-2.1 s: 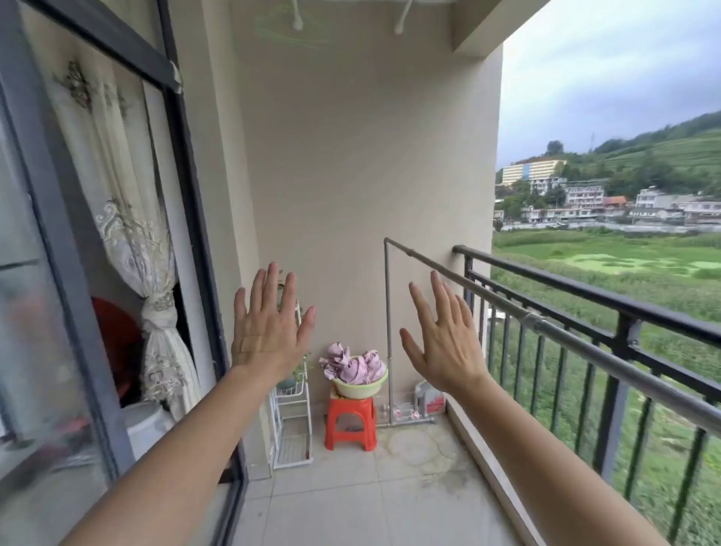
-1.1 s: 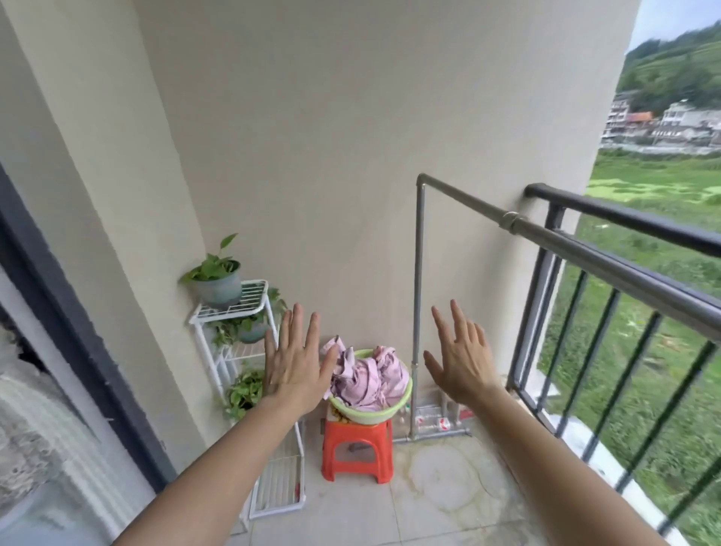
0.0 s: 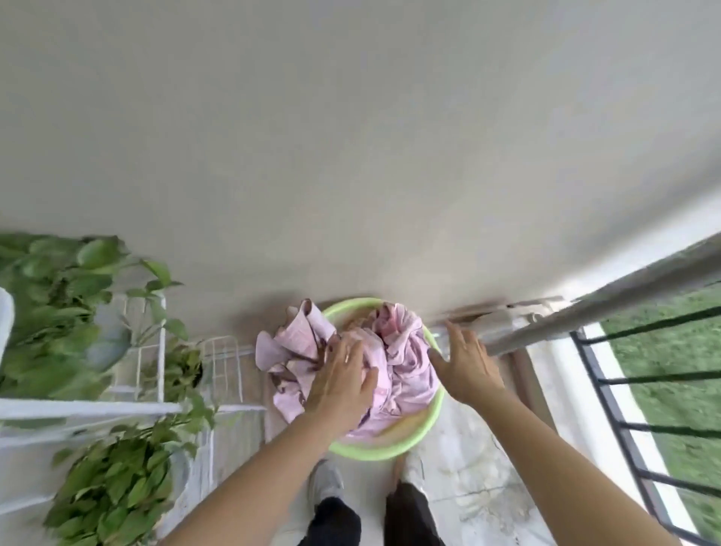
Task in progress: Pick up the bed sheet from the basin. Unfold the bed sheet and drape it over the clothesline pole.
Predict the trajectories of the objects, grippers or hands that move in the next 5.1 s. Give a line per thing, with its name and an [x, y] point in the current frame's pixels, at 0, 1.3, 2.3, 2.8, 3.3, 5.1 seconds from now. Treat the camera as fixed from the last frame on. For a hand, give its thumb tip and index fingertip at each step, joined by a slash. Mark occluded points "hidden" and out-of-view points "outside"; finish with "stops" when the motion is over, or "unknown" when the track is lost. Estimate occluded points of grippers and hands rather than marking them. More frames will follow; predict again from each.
pink floral bed sheet: [360, 366] [338, 379] [373, 339] [175, 210] hidden outside
left hand: [374, 364]/[362, 338] [361, 412]/[339, 365] [386, 390]/[350, 342] outside unknown
right hand: [430, 348]/[450, 322] [410, 426]/[408, 395] [423, 297]/[422, 296] [276, 159]/[328, 62] unknown

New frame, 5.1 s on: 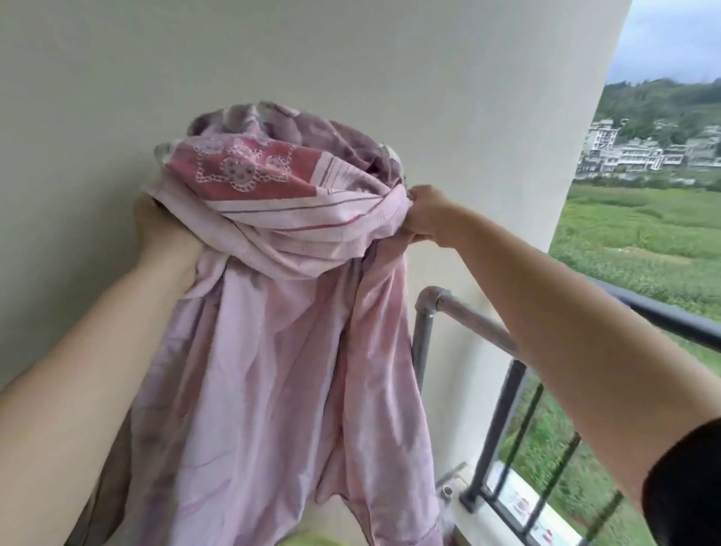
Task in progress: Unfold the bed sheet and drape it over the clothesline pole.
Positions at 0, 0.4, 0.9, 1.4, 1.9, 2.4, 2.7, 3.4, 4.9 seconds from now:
pink floral bed sheet: [287, 315] [373, 298] [613, 502] outside hidden hidden hidden hidden hidden
right hand: [392, 220]/[396, 217] [531, 156]/[540, 131] outside outside unknown

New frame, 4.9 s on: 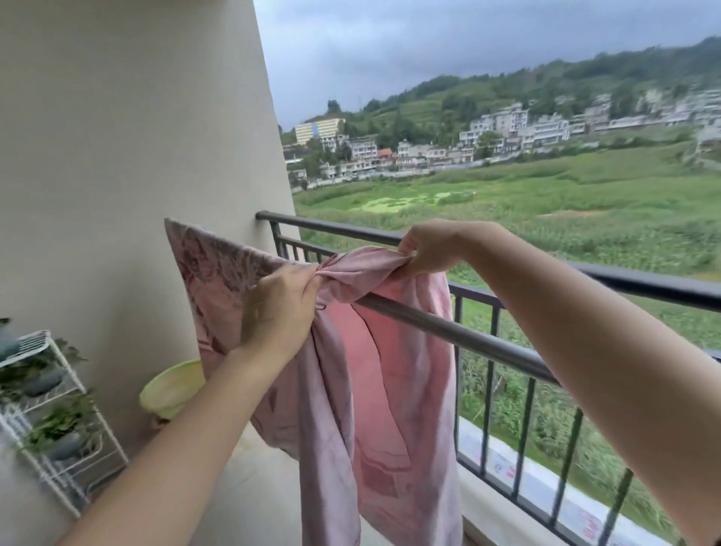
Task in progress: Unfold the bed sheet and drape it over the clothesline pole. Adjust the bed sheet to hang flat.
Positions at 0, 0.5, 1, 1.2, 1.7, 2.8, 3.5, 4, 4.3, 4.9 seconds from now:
pink floral bed sheet: [327, 360] [304, 442] outside outside outside outside hidden hidden hidden hidden
left hand: [319, 273]/[321, 263] [419, 436]/[416, 428] outside outside outside unknown
right hand: [393, 279]/[401, 275] [517, 347]/[491, 310] outside outside outside outside outside unknown

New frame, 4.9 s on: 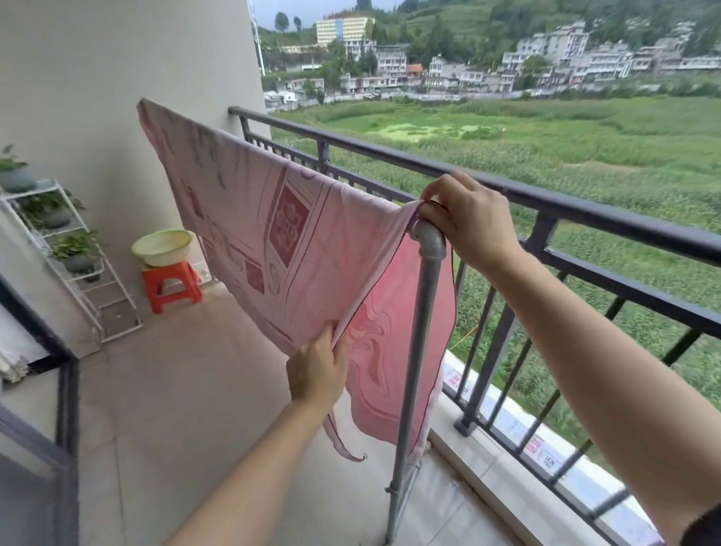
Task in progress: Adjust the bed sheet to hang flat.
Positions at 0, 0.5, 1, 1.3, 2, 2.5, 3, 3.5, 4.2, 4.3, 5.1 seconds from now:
pink floral bed sheet: [299, 248] [302, 255] [313, 262] [310, 265] [327, 273] [319, 268] [308, 276] [261, 259] [231, 199] [221, 195] [173, 161]
left hand: [342, 333]/[340, 335] [378, 277]/[364, 265] [401, 262]/[396, 264] [427, 274]/[424, 279] [419, 365]/[424, 381] [344, 270]/[354, 264] [336, 172]/[330, 187] [303, 176]/[312, 167] [225, 134]/[236, 136] [218, 134]/[228, 130] [163, 125]/[170, 114]
right hand: [424, 196]/[431, 194] [434, 258]/[444, 269] [447, 280]/[454, 286] [436, 288]/[450, 305] [445, 313]/[466, 333] [485, 261]/[474, 252] [390, 208]/[396, 220] [344, 190]/[362, 203] [232, 140]/[255, 152] [224, 139]/[247, 145] [188, 129]/[201, 127]

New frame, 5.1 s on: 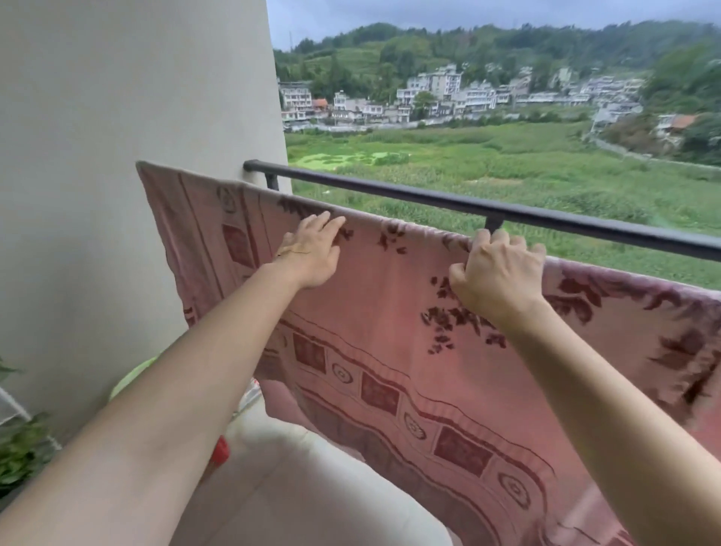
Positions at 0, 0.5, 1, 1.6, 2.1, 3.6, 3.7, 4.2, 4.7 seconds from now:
pink floral bed sheet: [394, 332] [287, 276] [225, 241] [188, 239] [180, 246] [177, 233] [172, 231] [175, 233] [168, 229]
left hand: [335, 244]/[340, 215] [215, 218]/[206, 192] [143, 190]/[129, 185] [138, 182]/[146, 190] [139, 189]/[145, 196] [134, 162]/[137, 172] [135, 157]/[140, 168] [131, 165]/[129, 171] [127, 149]/[130, 147]
right hand: [465, 263]/[486, 254] [289, 221]/[307, 207] [201, 194]/[212, 185] [176, 183]/[193, 175] [172, 188]/[189, 165] [164, 176]/[179, 168] [149, 162]/[168, 172] [147, 169]/[165, 165] [178, 167]/[199, 179]

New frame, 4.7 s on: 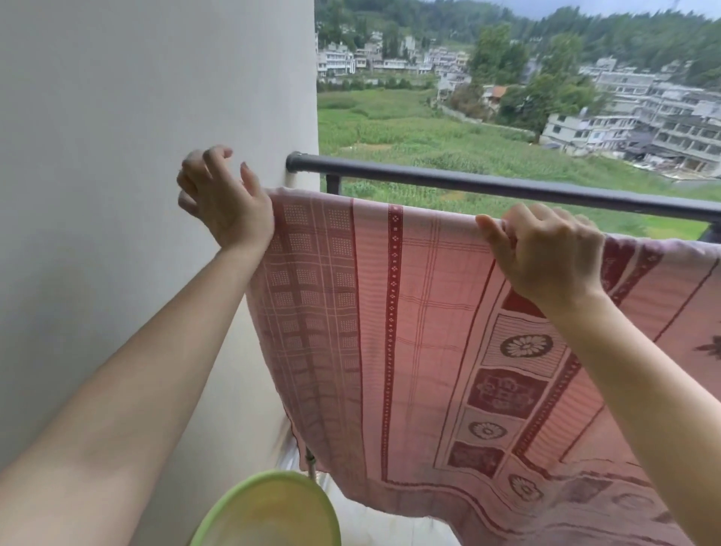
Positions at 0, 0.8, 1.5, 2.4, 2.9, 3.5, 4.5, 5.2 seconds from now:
pink floral bed sheet: [473, 360] [574, 389] outside outside outside outside outside outside
left hand: [237, 166]/[228, 161] [378, 184]/[357, 219] outside/[720, 243] outside outside outside outside outside
right hand: [484, 216]/[519, 238] outside outside outside outside outside outside outside

